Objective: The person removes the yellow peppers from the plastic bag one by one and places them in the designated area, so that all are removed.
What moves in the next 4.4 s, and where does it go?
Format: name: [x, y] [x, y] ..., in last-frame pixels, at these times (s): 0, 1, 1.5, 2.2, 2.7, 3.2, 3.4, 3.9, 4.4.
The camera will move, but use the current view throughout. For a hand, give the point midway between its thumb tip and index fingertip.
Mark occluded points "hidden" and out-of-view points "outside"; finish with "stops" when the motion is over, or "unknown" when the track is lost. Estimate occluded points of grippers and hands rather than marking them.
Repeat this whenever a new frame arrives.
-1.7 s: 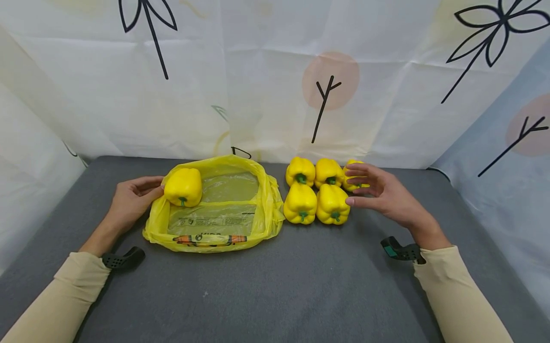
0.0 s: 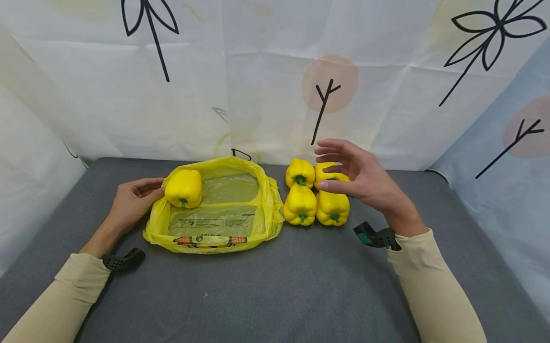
right hand: [318, 165] [283, 153] [268, 149] [246, 139] [230, 137] [219, 138] [216, 139] [207, 144] [195, 159]

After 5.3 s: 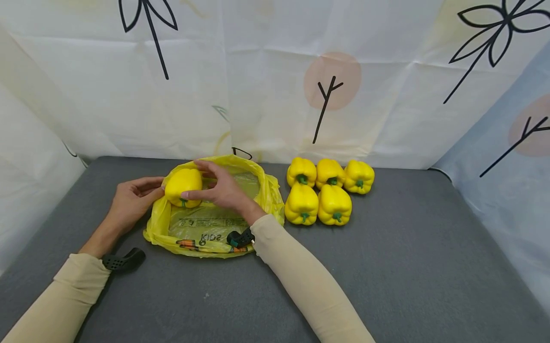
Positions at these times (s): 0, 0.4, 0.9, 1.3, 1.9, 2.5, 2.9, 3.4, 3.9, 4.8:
yellow bell pepper: [183, 187] [183, 187] [183, 187] [183, 189] [186, 188] [183, 182] [186, 173] [188, 163] [188, 157] [206, 151]
right hand: [187, 177] [187, 179] [186, 182] [186, 185] [187, 184] [186, 177] [191, 168] [193, 160] [192, 154] [211, 148]

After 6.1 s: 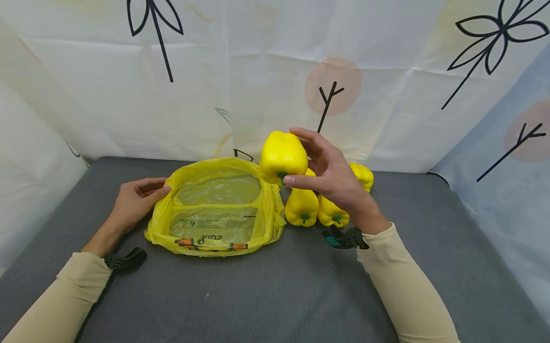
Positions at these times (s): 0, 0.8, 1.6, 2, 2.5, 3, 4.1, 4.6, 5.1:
yellow bell pepper: [284, 157] [325, 167] [364, 173] [369, 175] [375, 183] [376, 195] [373, 205] [371, 206] [368, 210]
right hand: [286, 153] [328, 163] [366, 171] [375, 172] [380, 181] [377, 193] [375, 203] [373, 204] [369, 208]

